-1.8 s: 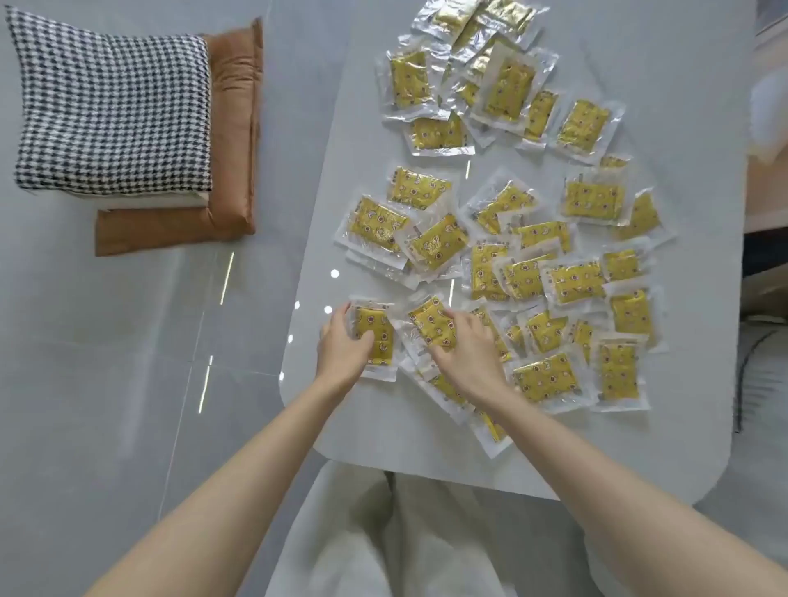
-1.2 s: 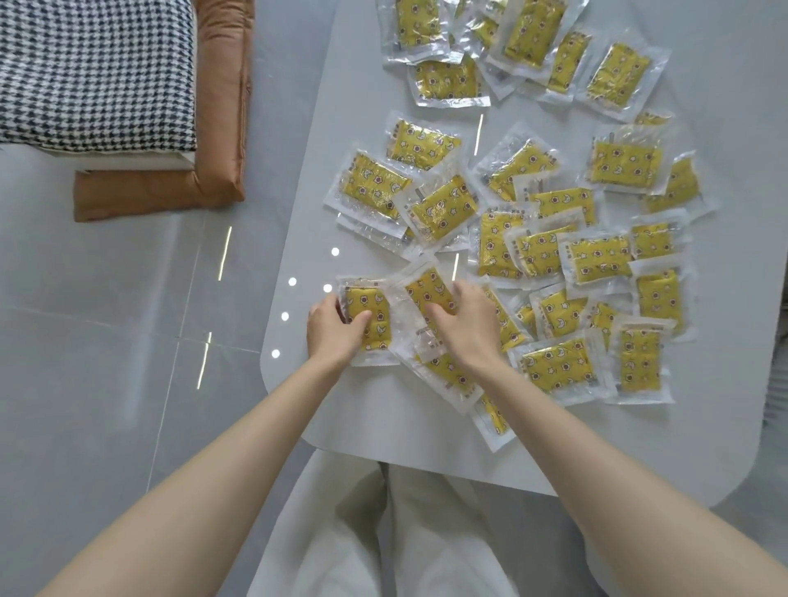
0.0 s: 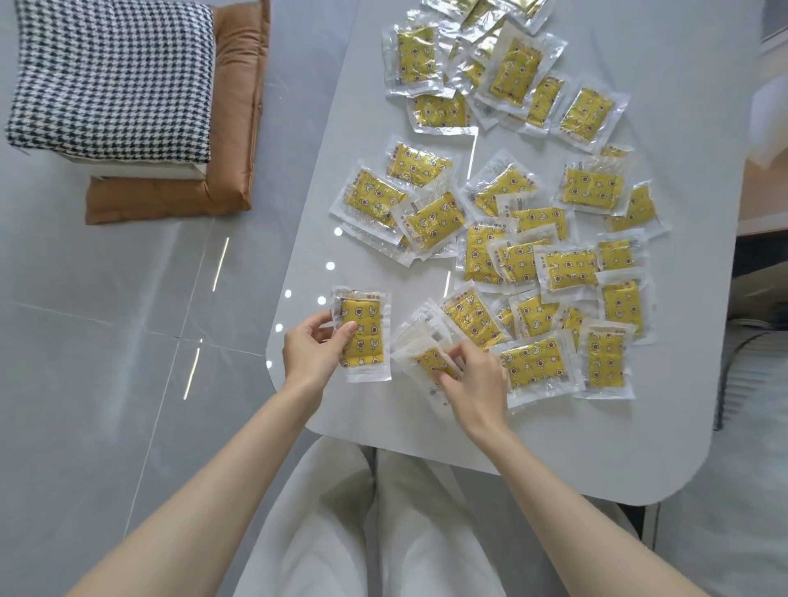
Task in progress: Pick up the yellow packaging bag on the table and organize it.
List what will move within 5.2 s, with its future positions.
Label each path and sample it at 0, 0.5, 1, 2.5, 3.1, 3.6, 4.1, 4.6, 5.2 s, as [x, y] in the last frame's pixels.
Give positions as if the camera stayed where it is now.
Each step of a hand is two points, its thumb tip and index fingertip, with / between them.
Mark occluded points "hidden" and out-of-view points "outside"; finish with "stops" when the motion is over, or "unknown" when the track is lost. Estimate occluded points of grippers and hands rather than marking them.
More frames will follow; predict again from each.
yellow packet in clear wrapper: [362, 332] [319, 306] [37, 285] outside outside outside outside outside outside
yellow packet in clear wrapper: [433, 361] [471, 323] [178, 273] outside outside outside outside outside outside
left hand: [353, 321]/[344, 309] [299, 292]/[288, 278] outside/[38, 257] outside outside outside outside outside outside
right hand: [435, 369]/[446, 364] [463, 319]/[490, 307] [137, 259]/[245, 226] outside outside outside outside/[521, 2] outside outside

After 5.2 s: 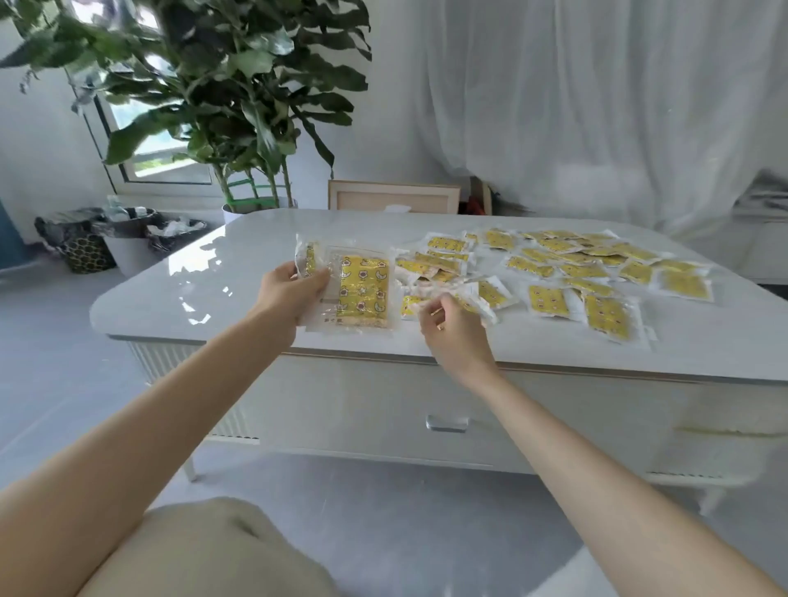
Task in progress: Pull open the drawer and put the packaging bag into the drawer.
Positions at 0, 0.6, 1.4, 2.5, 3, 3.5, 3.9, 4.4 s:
yellow packet in clear wrapper: [310, 262] [341, 281] [350, 289] [402, 326] [442, 423] [457, 446] stops
yellow packet in clear wrapper: [361, 289] [390, 316] [400, 343] [449, 391] [514, 437] [530, 444] [552, 447] [592, 473]
yellow packet in clear wrapper: hidden hidden hidden hidden hidden [505, 472] [509, 453] [521, 453]
white drawer with handle: [446, 416] [445, 418] [449, 480] [450, 501] stops
left hand: [330, 271]/[326, 268] [359, 295]/[357, 291] [370, 308]/[364, 304] [421, 347]/[399, 335] [451, 430]/[446, 416] [456, 435]/[453, 426] [477, 454]/[495, 414] [433, 481]/[484, 433]
right hand: [423, 310]/[421, 318] [437, 423]/[439, 409] [416, 498]/[450, 505] [490, 351]/[469, 372] [517, 434]/[521, 422] [535, 440]/[534, 432] [549, 438]/[556, 420] [561, 492]/[535, 420]

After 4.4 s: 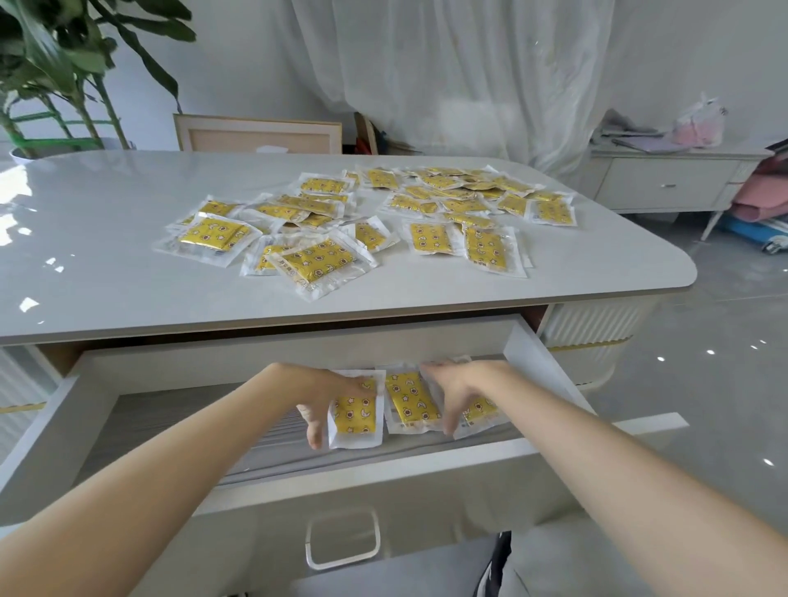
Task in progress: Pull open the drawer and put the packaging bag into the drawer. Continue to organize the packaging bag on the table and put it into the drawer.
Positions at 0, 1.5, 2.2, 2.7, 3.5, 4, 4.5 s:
yellow packet in clear wrapper: [356, 407] [394, 402] stops
yellow packet in clear wrapper: [478, 404] hidden [500, 395] stops
yellow packet in clear wrapper: [411, 399] [433, 397] [443, 398] stops
yellow packet in clear wrapper: [213, 235] [213, 235] [213, 235] [225, 230] [201, 244] [201, 253] [196, 241]
yellow packet in clear wrapper: [318, 260] [318, 260] [318, 260] [289, 247] [344, 258] [291, 231] [295, 271]
yellow packet in clear wrapper: [267, 256] [267, 256] [267, 256] [267, 256] [267, 256] [267, 256] [294, 283]
left hand: [318, 451]/[374, 386] [372, 434]/[388, 378] [255, 258]/[262, 264] [227, 236]/[218, 214] [212, 256]/[150, 217] [217, 262]/[147, 220] [211, 265]/[179, 217]
right hand: [450, 430]/[425, 363] [441, 410]/[411, 380] [353, 258]/[347, 241] [257, 258]/[282, 254] [308, 268]/[352, 216] [276, 250]/[293, 225] [281, 286]/[290, 252]

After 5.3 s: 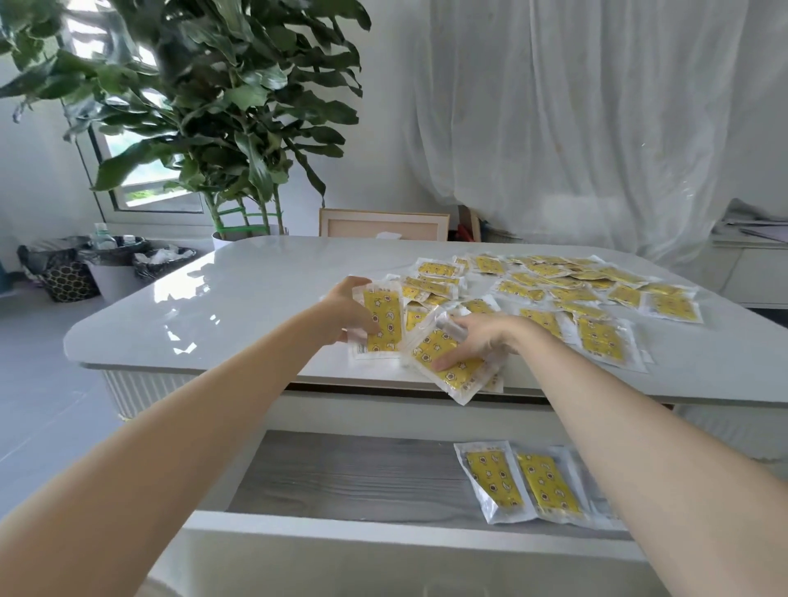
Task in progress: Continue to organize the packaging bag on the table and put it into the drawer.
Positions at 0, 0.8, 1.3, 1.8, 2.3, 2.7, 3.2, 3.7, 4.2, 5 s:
yellow packet in clear wrapper: [380, 319] [386, 439] [396, 479] stops
yellow packet in clear wrapper: [451, 358] [502, 448] [492, 447] [467, 462] [537, 453] [567, 466] [579, 497] [584, 496] stops
yellow packet in clear wrapper: [485, 379] [480, 481] [461, 468] [440, 485] [453, 483] [451, 487] [458, 486] [454, 490] [449, 484] [449, 484]
left hand: [376, 335]/[376, 285] [378, 424]/[391, 412] [387, 464]/[385, 455] [388, 460]/[372, 428] [462, 477]/[473, 445] [489, 513]/[502, 464] [492, 523]/[506, 468] [479, 519]/[505, 470] [507, 440]/[517, 421] [486, 317]/[489, 295]
right hand: [429, 364]/[442, 324] [487, 462]/[478, 459] [480, 453]/[484, 451] [455, 466]/[459, 461] [535, 449]/[547, 446] [569, 459]/[590, 437] [574, 536]/[533, 462] [597, 516]/[542, 453] [565, 414]/[549, 398] [583, 324]/[609, 326]

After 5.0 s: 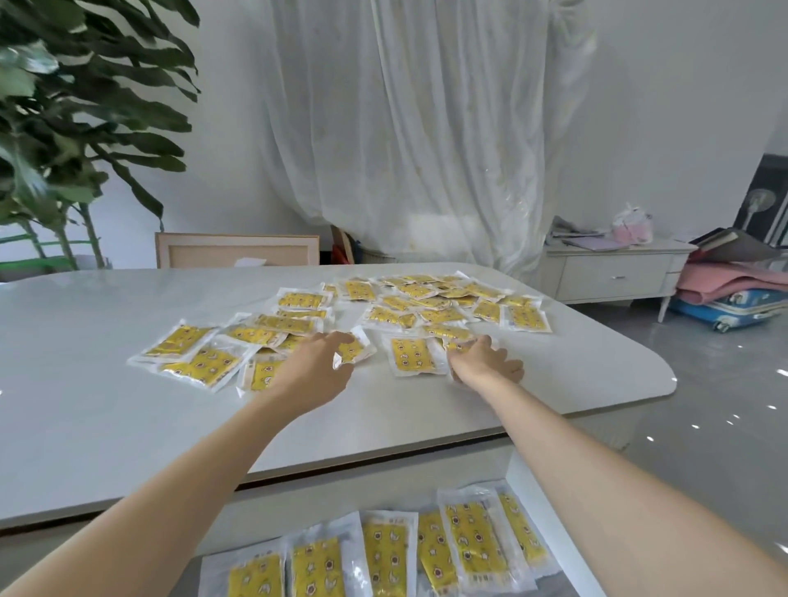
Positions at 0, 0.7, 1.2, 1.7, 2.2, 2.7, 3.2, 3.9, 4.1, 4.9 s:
yellow packet in clear wrapper: [273, 374] [303, 371] [293, 383] [268, 406] [248, 409] [217, 448] outside outside outside outside
yellow packet in clear wrapper: [465, 354] [433, 339] [376, 343] [344, 358] [348, 363] [354, 371] [340, 535] [299, 557] [284, 558] outside
yellow packet in clear wrapper: [352, 348] [352, 348] [352, 348] [344, 345] [336, 341] [325, 337] [264, 547] [249, 552] [231, 556] outside
left hand: [349, 359]/[352, 332] [320, 353]/[318, 323] [312, 398]/[293, 352] [301, 424]/[284, 383] [284, 412]/[267, 368] [254, 421]/[237, 389] outside outside [147, 591]/[117, 574] outside
right hand: [451, 349]/[476, 347] [412, 327]/[441, 305] [356, 323]/[392, 316] [337, 342]/[377, 311] [333, 361]/[372, 329] [331, 378]/[363, 349] [321, 528]/[315, 528] [288, 559]/[288, 555] [269, 560]/[269, 556] outside/[226, 577]

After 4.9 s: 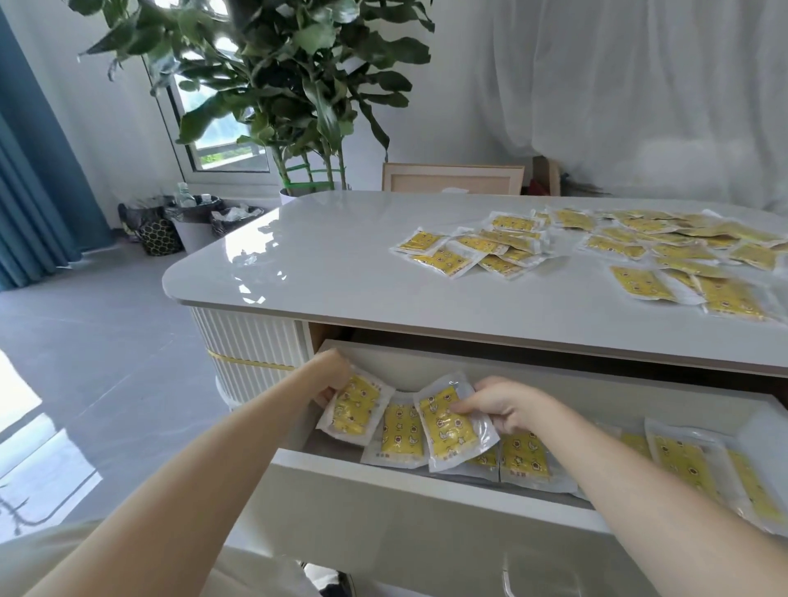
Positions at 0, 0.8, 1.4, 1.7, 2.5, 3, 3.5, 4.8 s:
yellow packet in clear wrapper: [480, 458] [480, 458] [480, 458] [471, 451] [468, 451] [463, 434] stops
yellow packet in clear wrapper: [449, 422] [417, 413] [395, 420] [404, 424] [400, 425] [389, 419] stops
left hand: [337, 383]/[335, 380] [331, 454]/[367, 395] [348, 458]/[368, 373] [384, 474]/[410, 394] [377, 458]/[410, 397] [437, 368]/[435, 359] [472, 276]/[466, 247] [449, 255]/[443, 240]
right hand: [447, 417]/[451, 412] [436, 409]/[428, 404] [447, 407]/[437, 393] [446, 464]/[436, 450] [460, 477]/[462, 451] [502, 386]/[489, 386] [571, 288]/[559, 276] [497, 241]/[492, 240]

